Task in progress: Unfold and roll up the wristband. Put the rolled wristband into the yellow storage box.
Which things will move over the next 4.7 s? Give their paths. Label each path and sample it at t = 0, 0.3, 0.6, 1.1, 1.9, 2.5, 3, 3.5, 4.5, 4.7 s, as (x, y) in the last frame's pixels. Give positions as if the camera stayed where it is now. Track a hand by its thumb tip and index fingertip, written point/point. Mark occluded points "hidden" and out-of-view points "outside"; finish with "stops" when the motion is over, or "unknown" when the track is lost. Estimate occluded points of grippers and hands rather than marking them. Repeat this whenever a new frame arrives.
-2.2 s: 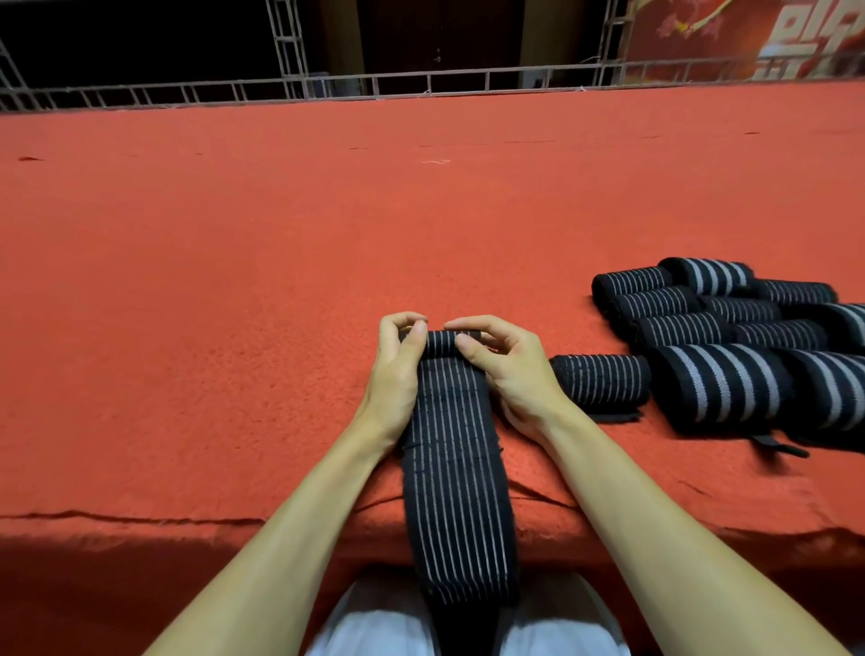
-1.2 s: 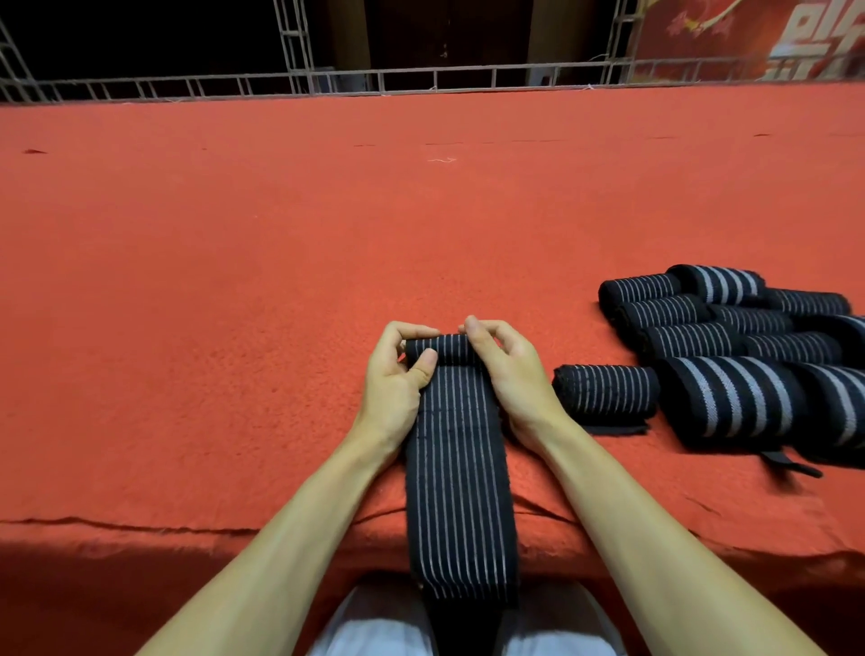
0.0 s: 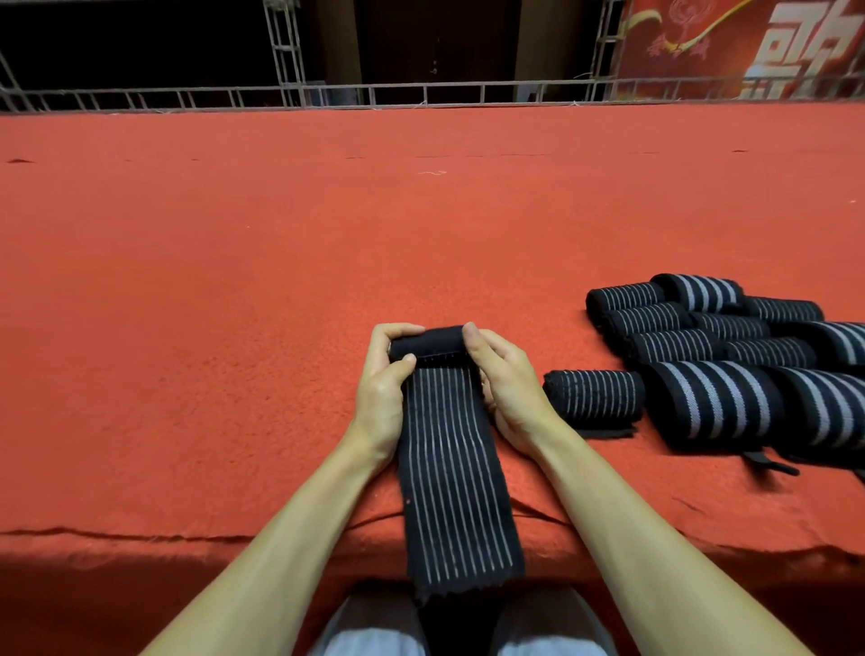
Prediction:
black wristband with thin stripes: (443, 403) (443, 399) (447, 392) (441, 388) (446, 376) (439, 361) (438, 351) (440, 360) (524, 316) (671, 280)
black wristband with thin stripes: (595, 398) (595, 398) (595, 398) (595, 398) (595, 398) (595, 398) (595, 398) (595, 398) (671, 346) outside
left hand: (421, 357)/(425, 339) (419, 375)/(429, 347) (419, 332)/(429, 329) (439, 352)/(429, 337) (429, 331)/(432, 329) (430, 366)/(420, 333) (427, 336)/(416, 317) (424, 366)/(414, 333) (520, 314)/(488, 313) (630, 299)/(593, 283)
right hand: (455, 324)/(438, 344) (450, 340)/(439, 340) (452, 365)/(451, 337) (473, 381)/(443, 339) (451, 377)/(462, 345) (459, 324)/(449, 327) (446, 362)/(457, 329) (501, 337)/(485, 307) (662, 353)/(669, 304) outside

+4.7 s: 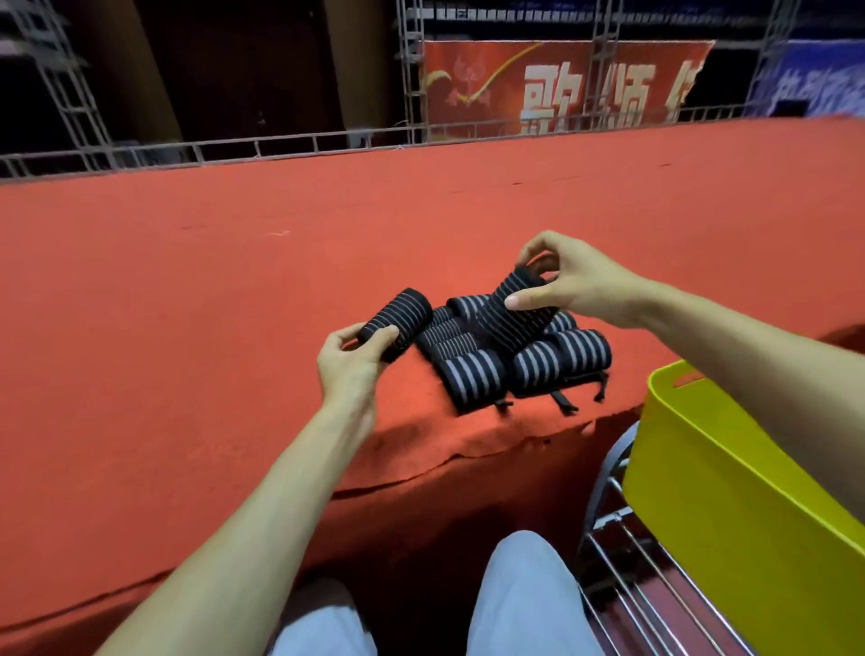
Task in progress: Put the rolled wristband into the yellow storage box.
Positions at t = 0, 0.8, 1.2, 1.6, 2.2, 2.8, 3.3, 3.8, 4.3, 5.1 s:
black wristband with thin stripes: (396, 323) (775, 348) (767, 343) (758, 348) (808, 410) (747, 481) (770, 489) stops
black wristband with thin stripes: (516, 311) (749, 463) (699, 454) (716, 461) stops
black wristband roll with wide gray stripes: (474, 377) (474, 377) (474, 377) (474, 377) (474, 377) (474, 377) (474, 377) (474, 377) (478, 380) (384, 372)
left hand: (394, 332)/(373, 328) (727, 363)/(729, 337) (732, 356)/(728, 334) (728, 363)/(718, 340) (780, 416)/(748, 406) (698, 344)/(718, 350) (641, 328)/(661, 327) (468, 352)/(476, 349) (480, 390)/(457, 366) (399, 380)/(378, 371)
right hand: (505, 305)/(518, 270) (726, 439)/(735, 431) (698, 438)/(709, 433) (761, 427)/(752, 429) (801, 410)/(793, 385) (752, 474)/(751, 457) (764, 373)/(756, 367) (547, 334)/(541, 334) (509, 341)/(504, 338) (471, 349)/(464, 336)

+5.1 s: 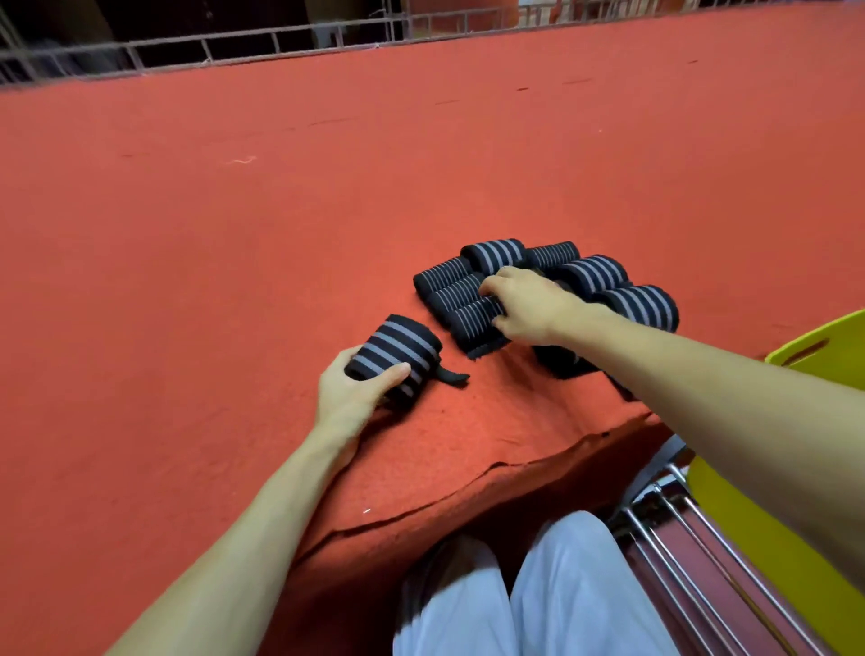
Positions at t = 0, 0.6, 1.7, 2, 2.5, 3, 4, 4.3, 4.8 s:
black wristband roll with wide gray stripes: (395, 358) (376, 350) outside outside outside outside outside outside outside
black wristband with thin stripes: (477, 321) (482, 337) outside outside outside outside stops
left hand: (416, 370)/(385, 352) (394, 351)/(360, 343) outside outside outside outside outside outside outside
right hand: (501, 317)/(490, 299) (499, 343)/(496, 311) outside outside outside outside outside outside outside

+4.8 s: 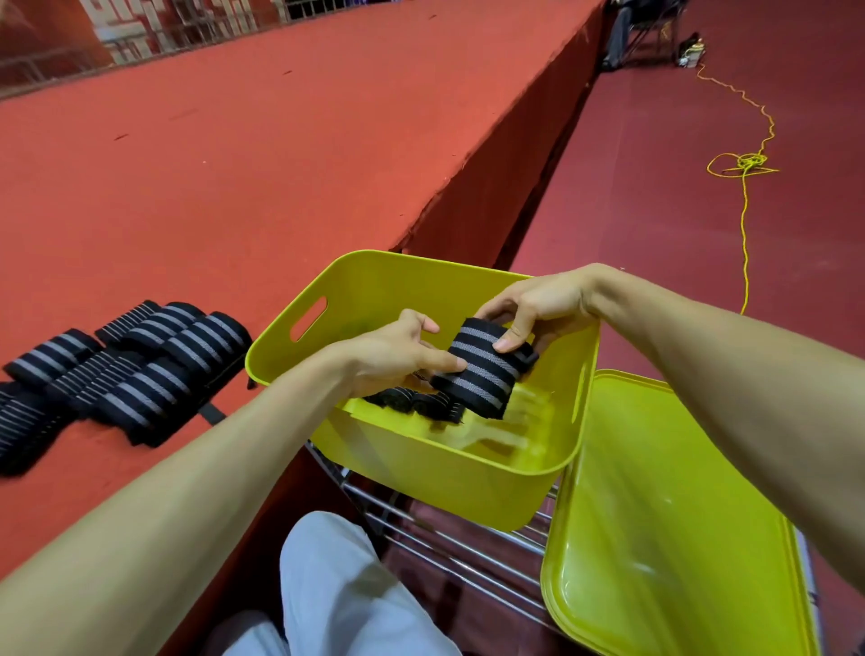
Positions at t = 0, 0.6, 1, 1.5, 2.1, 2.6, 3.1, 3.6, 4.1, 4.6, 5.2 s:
black wristband roll with wide gray stripes: (482, 367) (482, 393) stops
black wristband with thin stripes: (20, 430) (20, 430) (20, 430) (20, 430) (20, 430) outside outside outside outside (338, 296) (409, 299)
black wristband with thin stripes: outside outside outside outside outside outside outside outside (64, 306) (463, 351) (535, 409)
left hand: (464, 368)/(442, 335) (415, 343)/(418, 330) (384, 326)/(389, 321) (100, 352)/(104, 337) outside outside outside outside outside (342, 306)/(323, 278) (413, 308)/(404, 290)
right hand: (495, 357)/(468, 348) (490, 387)/(471, 367) (480, 357)/(477, 343) (186, 299)/(184, 300) (53, 377)/(44, 386) (29, 396)/(20, 396) (7, 405)/outside outside (67, 292)/(90, 263) (442, 341)/(441, 320) (539, 388)/(539, 378)

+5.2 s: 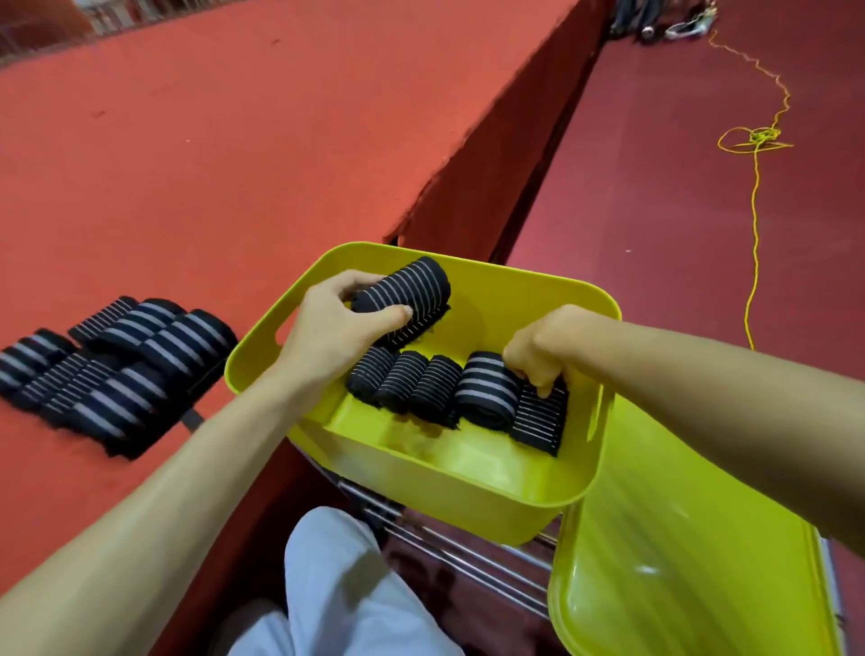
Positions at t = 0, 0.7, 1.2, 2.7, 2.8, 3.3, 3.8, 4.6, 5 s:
black wristband with thin stripes: (403, 299) (361, 303) (360, 359) hidden hidden hidden hidden hidden hidden
black wristband roll with wide gray stripes: (122, 404) (122, 404) (122, 404) (122, 404) (122, 404) (126, 403) outside outside outside
black wristband with thin stripes: (80, 388) (80, 388) (80, 388) (80, 388) (80, 388) (80, 388) (80, 388) (81, 417) outside
left hand: (407, 310)/(397, 289) (371, 305)/(357, 296) (327, 330)/(329, 319) (9, 431)/(12, 414) (42, 427)/(45, 403) (139, 409)/(96, 394) (27, 476)/outside outside outside
right hand: (544, 390)/(544, 378) (372, 280)/(352, 266) (355, 334)/(360, 326) (80, 356)/(99, 350) (91, 362)/(105, 359) (106, 368)/(125, 359) (23, 396)/(39, 362) (102, 406)/(68, 387) outside

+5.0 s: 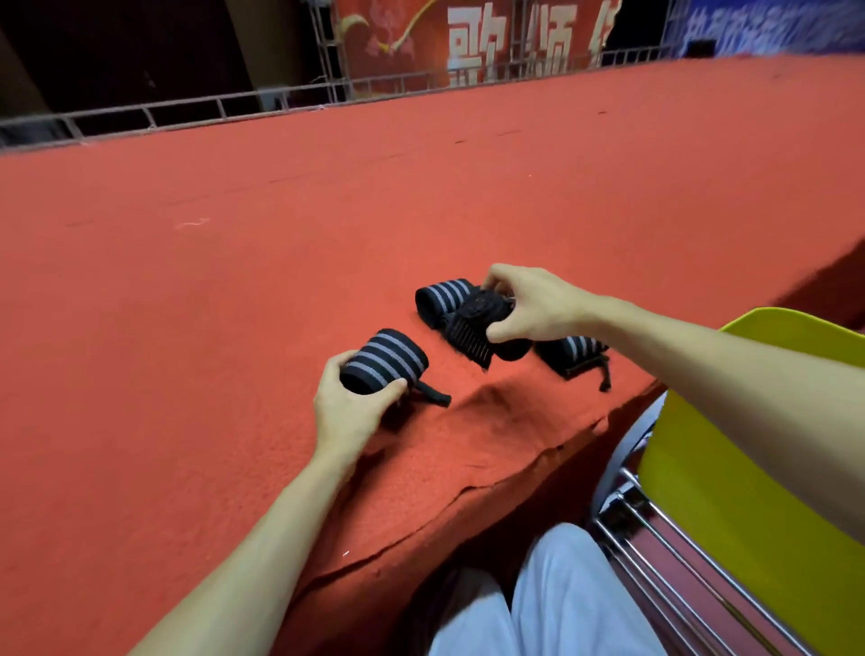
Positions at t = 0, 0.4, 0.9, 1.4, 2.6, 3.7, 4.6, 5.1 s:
black wristband roll with wide gray stripes: (384, 365) (505, 336) (730, 282) (770, 303) (851, 387) (824, 517) hidden hidden
black wristband with thin stripes: (487, 326) (639, 300) outside (776, 459) (797, 483) (797, 483) hidden hidden
right hand: (489, 329)/(486, 297) (623, 281)/(619, 278) (835, 342)/(838, 316) (759, 450)/(749, 436) outside/(825, 351) (807, 463)/(809, 457) (517, 328)/(500, 321) (522, 317)/(508, 311)

